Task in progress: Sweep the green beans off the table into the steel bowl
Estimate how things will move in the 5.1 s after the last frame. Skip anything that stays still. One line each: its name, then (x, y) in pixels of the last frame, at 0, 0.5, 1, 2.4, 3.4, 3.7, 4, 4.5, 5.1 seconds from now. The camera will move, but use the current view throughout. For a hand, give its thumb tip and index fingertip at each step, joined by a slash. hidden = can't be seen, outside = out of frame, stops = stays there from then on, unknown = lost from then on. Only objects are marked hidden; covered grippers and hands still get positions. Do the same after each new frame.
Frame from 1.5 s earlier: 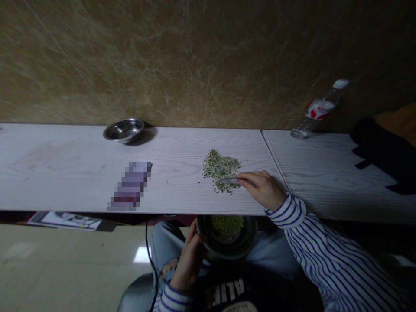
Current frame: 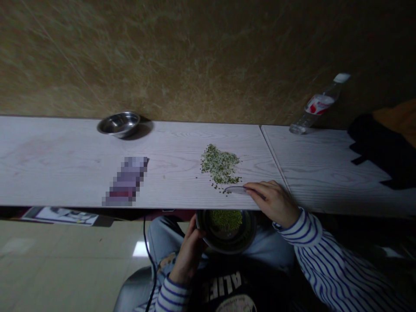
steel bowl with green beans: (226, 228) (226, 228) (225, 227) (219, 225) (213, 224) (213, 223) (212, 223) (210, 221) (207, 221)
clear plastic scraper: (236, 191) (235, 191) (232, 186) (226, 184) (225, 183) (226, 186) (226, 179) (224, 177) (196, 173)
left hand: (205, 232)/(204, 211) (205, 232)/(204, 212) (203, 230)/(202, 210) (198, 229)/(196, 209) (192, 229)/(191, 209) (192, 228)/(190, 209) (191, 228)/(189, 208) (189, 227)/(188, 208) (186, 229)/(183, 209)
right hand: (249, 189)/(242, 188) (247, 190)/(240, 189) (245, 186)/(238, 183) (237, 185)/(231, 180) (236, 184)/(230, 180) (237, 184)/(231, 182) (236, 180)/(231, 176) (233, 177)/(227, 172) (206, 170)/(199, 168)

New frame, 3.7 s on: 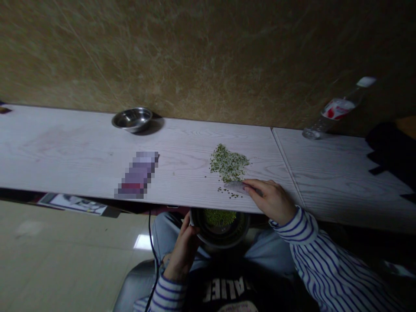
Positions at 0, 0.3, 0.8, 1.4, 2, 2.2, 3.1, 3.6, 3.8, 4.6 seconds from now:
steel bowl with green beans: (220, 224) (219, 223) (217, 221) (214, 221) (214, 223) (218, 225) (228, 227) stops
clear plastic scraper: (236, 187) (236, 181) (234, 178) (206, 172) (202, 185) (211, 196) (230, 192) (250, 186) (248, 186) (250, 193)
left hand: (199, 227)/(197, 208) (198, 227)/(196, 206) (196, 225)/(195, 206) (193, 227)/(191, 207) (192, 230)/(190, 208) (196, 230)/(194, 208) (205, 230)/(204, 207) stops
right hand: (248, 186)/(240, 183) (247, 182)/(241, 177) (243, 178)/(237, 173) (216, 170)/(209, 168) (209, 179)/(203, 181) (217, 187)/(211, 189) (240, 192)/(233, 189) (262, 188)/(256, 184) (259, 188)/(253, 184) (263, 194)/(255, 190)

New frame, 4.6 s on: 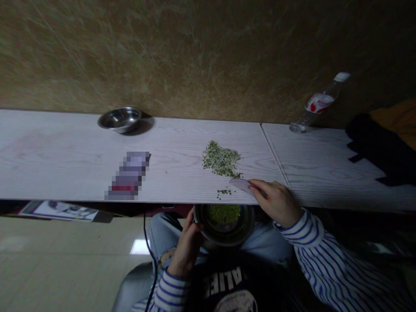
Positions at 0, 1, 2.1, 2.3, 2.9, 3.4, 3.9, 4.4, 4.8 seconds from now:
steel bowl with green beans: (224, 222) (219, 222) (231, 230) (234, 233) (232, 227) stops
clear plastic scraper: (242, 185) (220, 192) (256, 184) (245, 182) (231, 169) (228, 164) (248, 158) (249, 155) (246, 161)
left hand: (203, 225)/(201, 203) (197, 226)/(195, 205) (207, 233)/(206, 211) (208, 234)/(207, 212) (207, 226)/(206, 207) (208, 222)/(204, 206) stops
right hand: (254, 186)/(246, 183) (230, 190)/(223, 187) (267, 184)/(260, 180) (255, 179)/(247, 178) (237, 163)/(231, 163) (235, 159)/(230, 159) (255, 156)/(251, 154) (257, 155)/(253, 152) (253, 161)/(248, 157)

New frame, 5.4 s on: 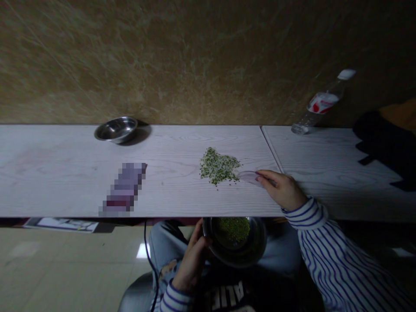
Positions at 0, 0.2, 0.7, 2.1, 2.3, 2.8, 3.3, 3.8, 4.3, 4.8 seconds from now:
steel bowl with green beans: (235, 238) (234, 239) (234, 239) (230, 239) (228, 238) (227, 237) (228, 237) (228, 236) (226, 236) (224, 236)
clear plastic scraper: (250, 178) (251, 178) (249, 179) (241, 179) (237, 182) (232, 185) (247, 185) (237, 191) (231, 183) (229, 182)
left hand: (210, 237)/(207, 217) (210, 237)/(207, 217) (210, 240)/(207, 218) (207, 239)/(205, 217) (205, 240)/(204, 216) (204, 239)/(203, 217) (205, 237)/(203, 215) (205, 237)/(203, 216) (202, 238)/(200, 215) (201, 238)/(199, 215)
right hand: (260, 178)/(254, 173) (261, 178)/(255, 173) (260, 180)/(254, 175) (251, 179)/(244, 175) (248, 180)/(241, 177) (243, 184)/(235, 181) (256, 188)/(251, 181) (245, 194)/(240, 186) (239, 183)/(234, 177) (238, 182)/(232, 176)

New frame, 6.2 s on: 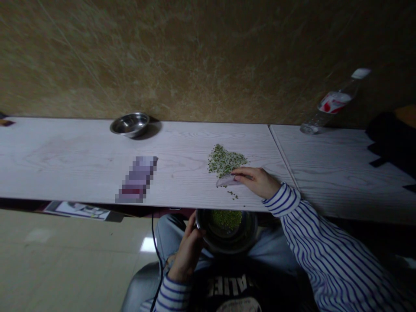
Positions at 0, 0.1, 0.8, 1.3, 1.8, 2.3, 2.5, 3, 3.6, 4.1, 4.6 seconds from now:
steel bowl with green beans: (226, 228) (226, 228) (226, 228) (230, 229) (232, 230) (228, 230) (227, 230) (217, 237) (219, 246) (223, 246) (217, 234)
clear plastic scraper: (228, 181) (229, 183) (228, 193) (232, 189) (241, 190) (227, 196) (225, 199) (235, 198) (257, 199) (267, 201) (273, 195)
left hand: (204, 230)/(202, 208) (204, 230)/(202, 208) (204, 230)/(201, 208) (208, 230)/(205, 209) (209, 230)/(207, 210) (206, 233)/(203, 210) (204, 233)/(201, 211) (194, 245)/(193, 223) (194, 258)/(193, 232) (199, 255)/(199, 232) (197, 242)/(193, 222)
right hand: (236, 177)/(229, 174) (237, 178)/(230, 176) (237, 187)/(229, 186) (242, 190)/(236, 184) (250, 195)/(246, 187) (238, 199)/(232, 192) (235, 201)/(229, 195) (245, 200)/(239, 192) (267, 202)/(265, 194) (275, 204)/(272, 195) (278, 199)/(276, 189)

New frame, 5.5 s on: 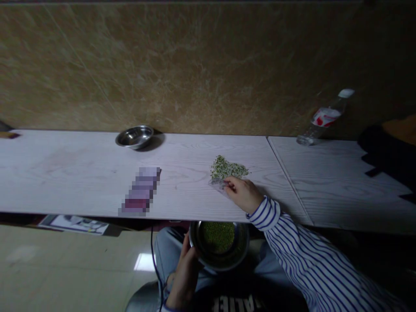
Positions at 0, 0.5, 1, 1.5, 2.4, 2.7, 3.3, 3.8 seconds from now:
clear plastic scraper: (219, 185) (226, 174) (229, 171) (231, 156) (217, 156) (216, 162) (219, 173) (223, 170)
right hand: (226, 187)/(221, 182) (233, 175)/(228, 171) (235, 172)/(230, 168) (238, 155)/(234, 151) (222, 153)/(217, 151) (221, 158)/(216, 157) (226, 170)/(219, 171) (231, 168)/(224, 166)

